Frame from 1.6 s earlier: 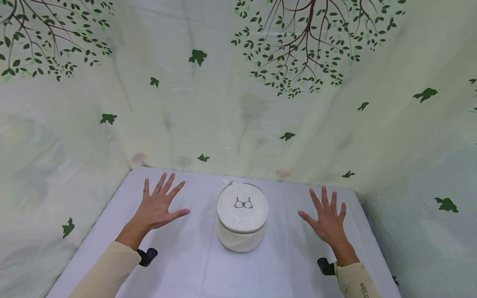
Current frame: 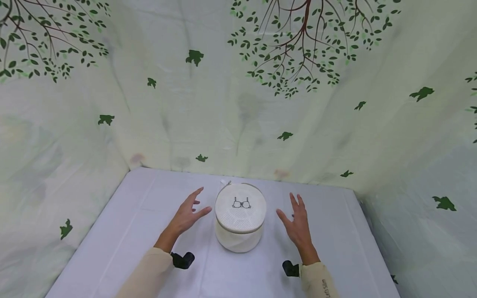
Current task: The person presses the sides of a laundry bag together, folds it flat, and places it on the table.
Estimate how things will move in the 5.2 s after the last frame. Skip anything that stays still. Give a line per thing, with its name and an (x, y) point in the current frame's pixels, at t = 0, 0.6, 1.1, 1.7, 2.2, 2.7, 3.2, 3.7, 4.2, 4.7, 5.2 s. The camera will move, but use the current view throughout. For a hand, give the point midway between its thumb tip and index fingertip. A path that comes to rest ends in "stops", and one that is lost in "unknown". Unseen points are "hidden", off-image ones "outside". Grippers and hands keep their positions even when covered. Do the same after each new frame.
left hand: (201, 197) (209, 198) (213, 199) (217, 199) (217, 200) (219, 202) (221, 203) stops
right hand: (277, 202) (264, 204) (258, 202) (251, 201) (252, 203) (252, 205) (250, 207) stops

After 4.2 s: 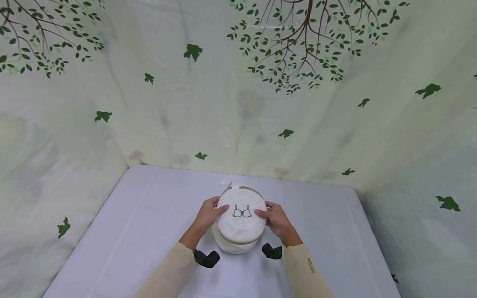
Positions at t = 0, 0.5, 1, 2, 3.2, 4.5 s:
left hand: (219, 202) (219, 202) (218, 204) (223, 219) (223, 223) (221, 223)
right hand: (248, 207) (248, 207) (248, 208) (248, 209) (237, 222) (236, 223)

